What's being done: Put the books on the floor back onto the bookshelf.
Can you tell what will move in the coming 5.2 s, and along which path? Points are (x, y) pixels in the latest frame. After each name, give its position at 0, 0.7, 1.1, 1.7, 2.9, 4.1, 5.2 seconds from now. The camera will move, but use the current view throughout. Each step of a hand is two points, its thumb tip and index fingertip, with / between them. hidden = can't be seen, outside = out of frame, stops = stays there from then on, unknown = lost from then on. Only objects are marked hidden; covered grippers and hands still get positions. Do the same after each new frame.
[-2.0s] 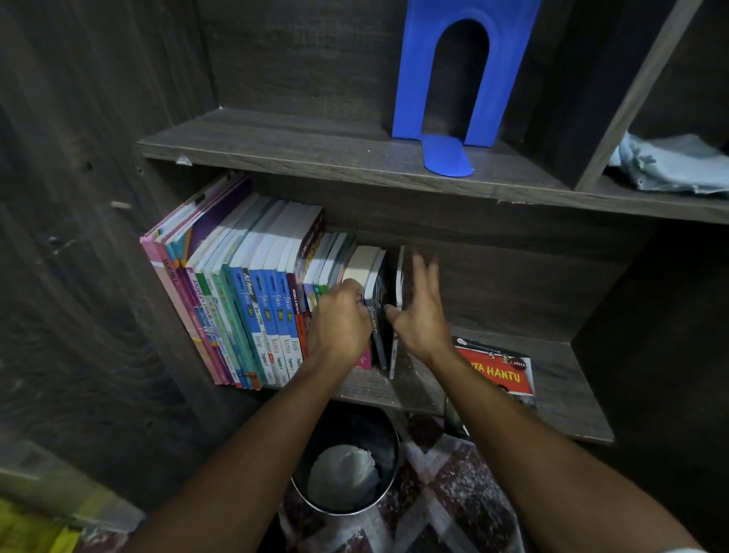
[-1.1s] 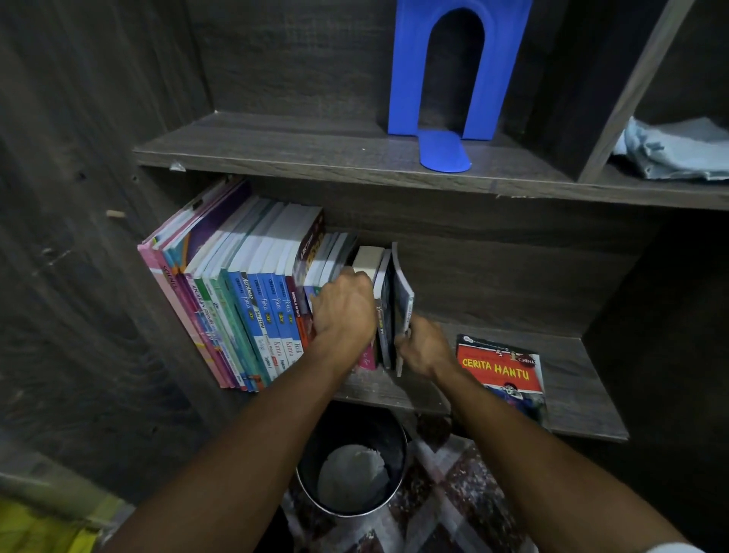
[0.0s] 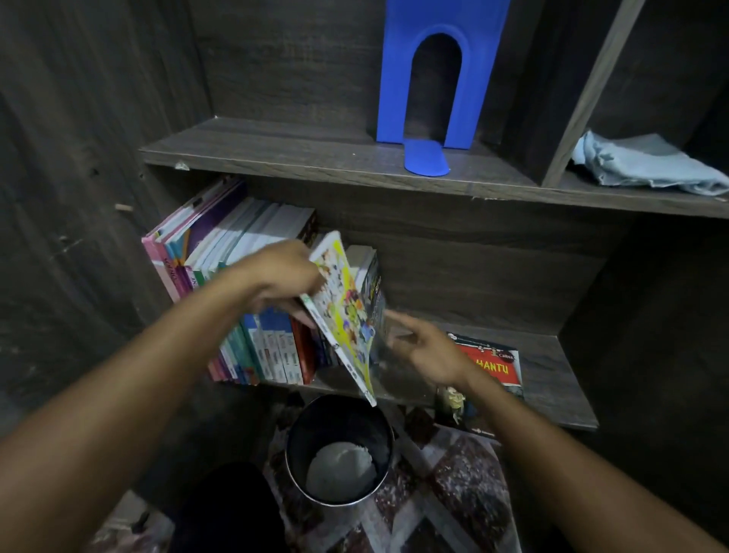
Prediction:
thin yellow illustrated book: (344, 314) (330, 305) (347, 303) (338, 315) stops
thick purple book: (360, 268) (374, 309) (374, 302) (361, 299) (353, 282) (312, 378) (366, 309)
thin dark gray book: (375, 299) (381, 337) (381, 334) (378, 266) (374, 300) (345, 307) (347, 316)
left hand: (319, 289)/(327, 291) (313, 270)/(316, 276) (343, 316)/(335, 259) (329, 301)/(330, 265) (367, 322)/(345, 294) (315, 346)/(288, 355) (348, 300)/(341, 288)
right hand: (387, 343)/(379, 309) (389, 308)/(386, 297) (382, 312)/(373, 292) (363, 312)/(357, 283) (382, 297)/(374, 269) (350, 302)/(336, 292) (356, 364)/(372, 324)

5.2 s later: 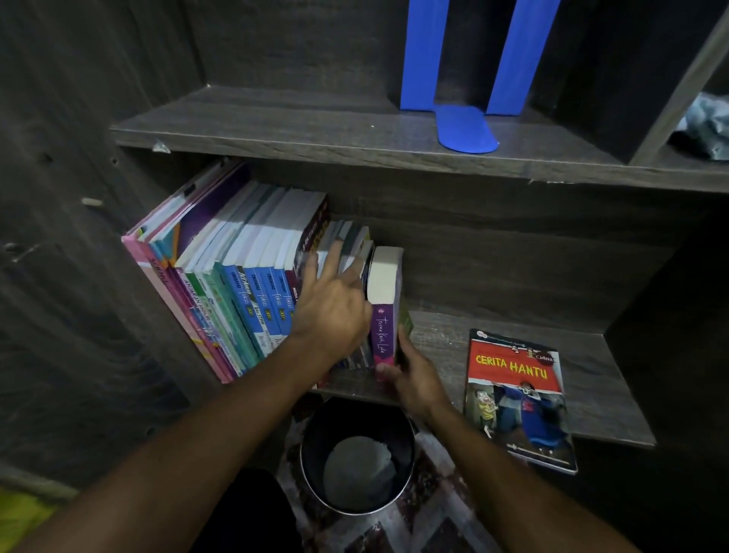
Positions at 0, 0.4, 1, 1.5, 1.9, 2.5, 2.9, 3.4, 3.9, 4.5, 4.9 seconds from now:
thick purple book: (386, 308) (383, 296) (385, 292) (387, 302) (397, 295) stops
red Cerita Hantu book: (517, 396) (517, 396) (517, 396) (517, 396) (517, 396) (517, 396) (530, 397) (529, 401) (497, 415) (294, 372) (298, 364)
left hand: (366, 300)/(357, 285) (355, 308)/(350, 278) (360, 292)/(353, 255) (351, 315)/(359, 260) (377, 351)/(369, 292) (482, 420)/(473, 402) (491, 425)/(479, 404) (497, 430)/(483, 411) (479, 392)/(472, 377) (293, 381)/(292, 388) (305, 390)/(294, 372)
right hand: (375, 367)/(392, 322) (383, 349)/(399, 311) (367, 342)/(389, 325) (384, 349)/(383, 331) (402, 355)/(391, 336) (516, 425)/(521, 395) (548, 440)/(555, 415) (560, 443)/(559, 421) (554, 460)/(546, 425) (378, 306)/(369, 272) (341, 298)/(310, 260)

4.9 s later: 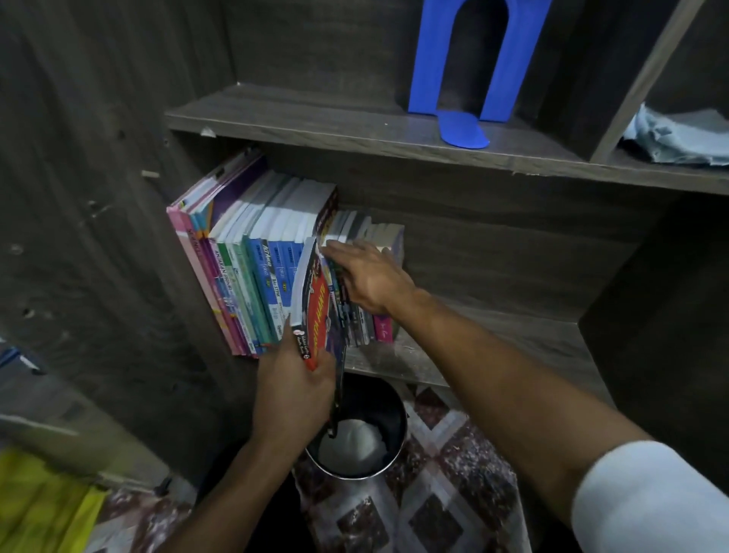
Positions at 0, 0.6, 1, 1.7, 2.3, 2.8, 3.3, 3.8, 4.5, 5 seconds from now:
thick purple book: (387, 257) (387, 257) (387, 257) (387, 257) (387, 257) (387, 257) (387, 276) (385, 276) (391, 274) (391, 274)
red Cerita Hantu book: (318, 319) (343, 293) (345, 284) (346, 288) (346, 284) (340, 287) (339, 283) (339, 283) (338, 257) (335, 268)
left hand: (321, 344)/(311, 331) (353, 333)/(338, 298) (345, 316)/(341, 295) (350, 329)/(341, 325) (356, 334)/(342, 332) (363, 317)/(363, 319) (363, 295)/(367, 323) (359, 289)/(368, 310) (344, 294)/(331, 244) (349, 288)/(331, 290)
right hand: (349, 276)/(322, 241) (386, 288)/(356, 247) (390, 291)/(359, 247) (385, 296)/(358, 246) (381, 295)/(354, 245) (368, 292)/(341, 243) (366, 326)/(384, 281) (366, 323)/(391, 280) (370, 283)/(346, 239) (352, 274)/(352, 245)

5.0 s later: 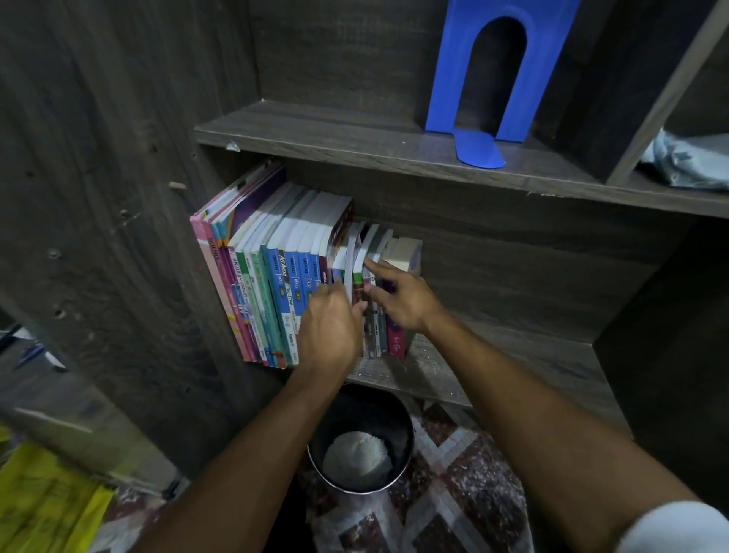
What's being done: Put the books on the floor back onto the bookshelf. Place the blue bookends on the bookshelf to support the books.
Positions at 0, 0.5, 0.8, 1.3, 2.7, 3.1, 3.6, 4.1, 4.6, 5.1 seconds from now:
thick purple book: (401, 279) (401, 279) (401, 279) (401, 279) (401, 279) (401, 279) (397, 288) (396, 288) (407, 300) (407, 300)
red Cerita Hantu book: (349, 279) (346, 321) (358, 308) (380, 299) stops
left hand: (361, 300)/(343, 301) (345, 314)/(331, 339) (350, 291)/(331, 318) (395, 307)/(372, 298) (371, 337)/(356, 331) (369, 295)/(360, 255) (359, 308)/(343, 255) (369, 316)/(333, 256) (367, 321)/(361, 286) (394, 346)/(395, 327)
right hand: (364, 286)/(365, 257) (382, 297)/(381, 261) (393, 299)/(381, 263) (398, 309)/(383, 263) (390, 306)/(374, 263) (384, 301)/(372, 259) (366, 343)/(406, 291) (366, 335)/(399, 301) (387, 317)/(396, 296) (428, 357)/(420, 330)

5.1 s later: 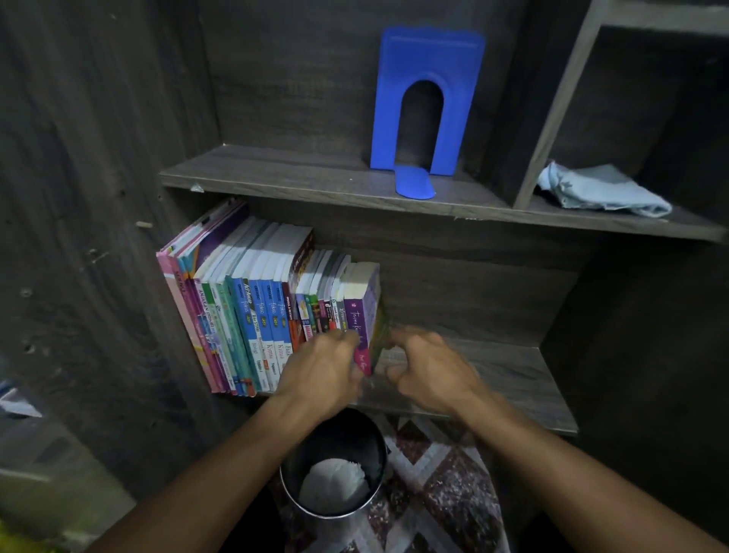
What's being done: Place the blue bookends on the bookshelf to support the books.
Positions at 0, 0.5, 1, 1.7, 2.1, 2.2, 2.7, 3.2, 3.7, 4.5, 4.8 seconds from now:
blue metal bookend: (421, 108) (421, 108) (422, 107) (425, 113) (424, 107) (425, 102) (433, 118) (457, 257) (456, 327) (426, 353) (422, 357)
left hand: (355, 359)/(356, 341) (393, 206)/(392, 173) (394, 77)/(383, 44) (401, 95)/(387, 90) (395, 89)/(389, 81) (394, 84)/(389, 75) (393, 94)/(397, 80) (419, 231)/(425, 216) (444, 277)/(443, 286) (442, 327)/(444, 315) (428, 302)/(420, 289)
right hand: (386, 365)/(378, 341) (426, 240)/(429, 188) (446, 90)/(467, 37) (467, 99)/(468, 107) (472, 89)/(469, 104) (476, 80)/(471, 97) (498, 85)/(501, 101) (507, 250)/(494, 217) (482, 340)/(473, 336) (430, 361)/(437, 339) (430, 359)/(434, 335)

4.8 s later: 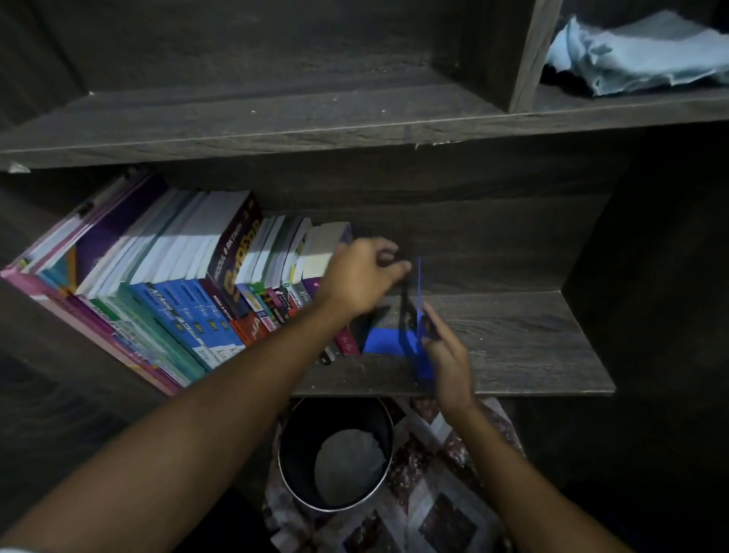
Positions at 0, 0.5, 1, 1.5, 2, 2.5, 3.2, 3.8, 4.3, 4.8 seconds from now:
thick purple book: (323, 262) (323, 262) (333, 292) (329, 292) (332, 294) (343, 294) (343, 294) (335, 289) (328, 292) (328, 292)
blue metal bookend: (417, 328) (410, 318) (391, 316) (379, 309) (368, 310) (378, 305) (365, 305) (366, 303) (352, 294) (351, 293)
left hand: (409, 269)/(398, 251) (333, 305)/(336, 242) (347, 284)/(335, 252) (338, 300)/(333, 247) (328, 301)/(323, 252) (247, 316)/(233, 345) (243, 315)/(235, 335) (327, 270)/(296, 255) (292, 318)/(291, 306) (188, 370)/(156, 372)
right hand: (421, 337)/(424, 305) (415, 295)/(416, 289) (388, 290)/(388, 288) (378, 290)/(378, 280) (369, 290)/(372, 279) (374, 292)/(369, 288) (366, 291)/(363, 280) (358, 291)/(356, 287) (345, 288)/(345, 283) (347, 295)/(350, 287)

